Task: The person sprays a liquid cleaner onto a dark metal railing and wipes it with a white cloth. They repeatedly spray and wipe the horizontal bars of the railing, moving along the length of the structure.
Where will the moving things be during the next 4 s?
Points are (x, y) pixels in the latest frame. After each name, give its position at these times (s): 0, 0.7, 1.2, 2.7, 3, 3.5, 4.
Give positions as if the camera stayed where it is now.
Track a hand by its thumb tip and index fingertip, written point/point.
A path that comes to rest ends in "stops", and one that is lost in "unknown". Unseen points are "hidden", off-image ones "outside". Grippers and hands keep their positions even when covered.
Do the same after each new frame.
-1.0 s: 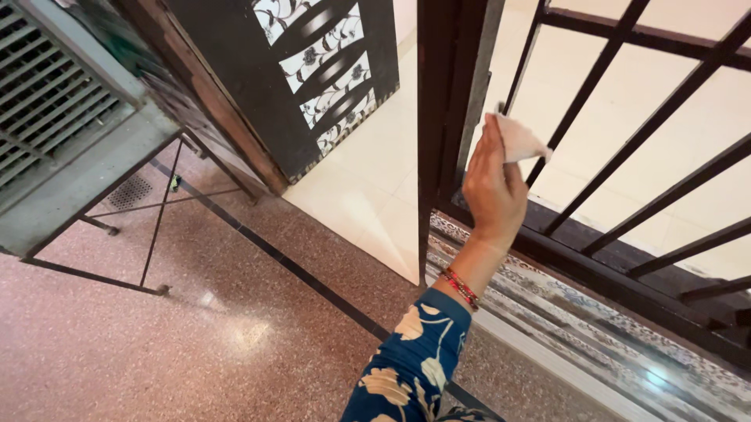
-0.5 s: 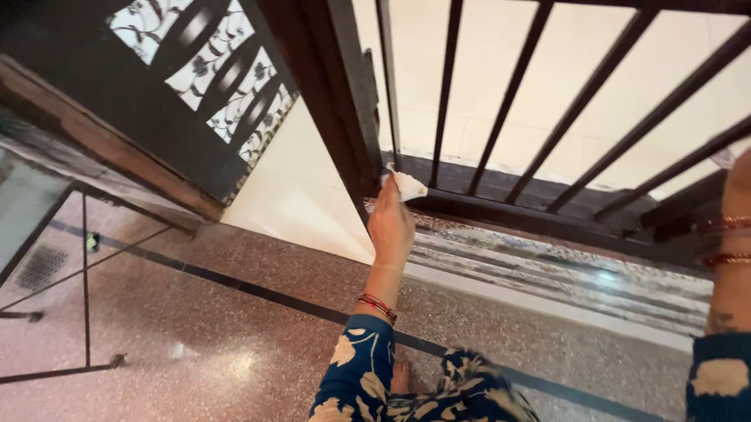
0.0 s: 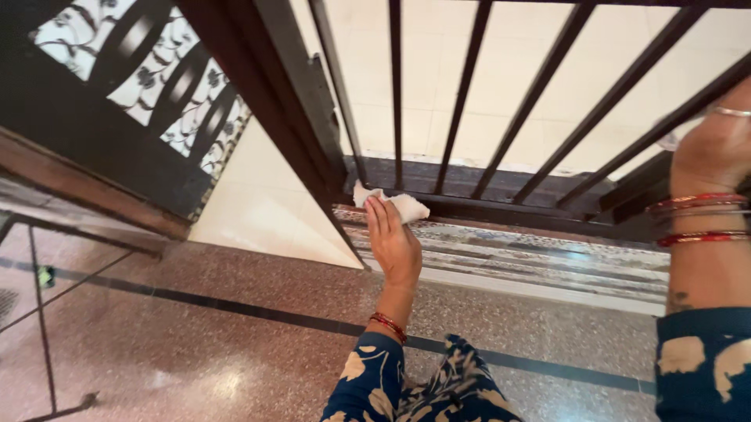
white cloth: (397, 205) (526, 216) (525, 218) (342, 114) (358, 174) (398, 95) (396, 141)
clear spray bottle with pink top: (678, 136) outside outside outside outside outside outside
left hand: (399, 221)/(383, 197) (536, 229)/(520, 207) (516, 217)/(516, 201) (352, 125)/(339, 105) (361, 181)/(354, 168) (402, 110)/(375, 73) (401, 148)/(397, 132)
right hand: outside/(750, 53) (734, 66)/outside (749, 70)/outside (748, 75)/(742, 69) (748, 77)/(746, 69) (747, 79)/outside (737, 79)/outside

